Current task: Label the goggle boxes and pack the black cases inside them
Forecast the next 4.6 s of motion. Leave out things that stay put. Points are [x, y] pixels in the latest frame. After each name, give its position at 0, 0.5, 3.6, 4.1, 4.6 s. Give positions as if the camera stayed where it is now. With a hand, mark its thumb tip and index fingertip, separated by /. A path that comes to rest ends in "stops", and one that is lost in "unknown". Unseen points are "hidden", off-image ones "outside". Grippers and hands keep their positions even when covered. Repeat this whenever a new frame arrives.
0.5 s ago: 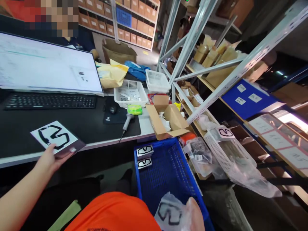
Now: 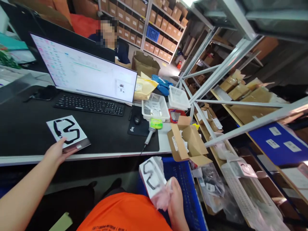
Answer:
goggle box: [68, 133] [43, 128] [44, 112] stops
goggle box: [152, 175] [96, 128] [110, 124] [118, 123] [105, 130]
frosted plastic bag: [155, 182] [100, 127] [95, 123] [51, 151] outside
left hand: [70, 138]/[70, 140] [30, 140]/[19, 142] [79, 127]/[91, 126] unknown
right hand: [172, 178]/[168, 178] [118, 117]/[119, 123] [123, 130]/[129, 118] [134, 117]/[134, 115] [116, 138]/[119, 125]

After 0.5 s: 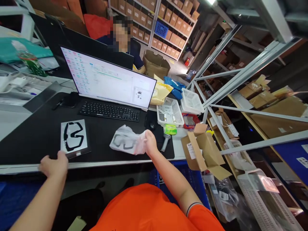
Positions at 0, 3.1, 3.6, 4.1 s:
goggle box: [75, 137] [81, 128] stops
goggle box: [125, 141] [135, 136] [141, 133] [126, 138]
frosted plastic bag: [129, 141] [122, 134] [89, 164] [28, 219]
left hand: [67, 150]/[57, 152] [112, 142]/[117, 137] unknown
right hand: [144, 130]/[145, 136] [147, 142]/[149, 127] [157, 128]/[154, 123] [137, 146]/[139, 132]

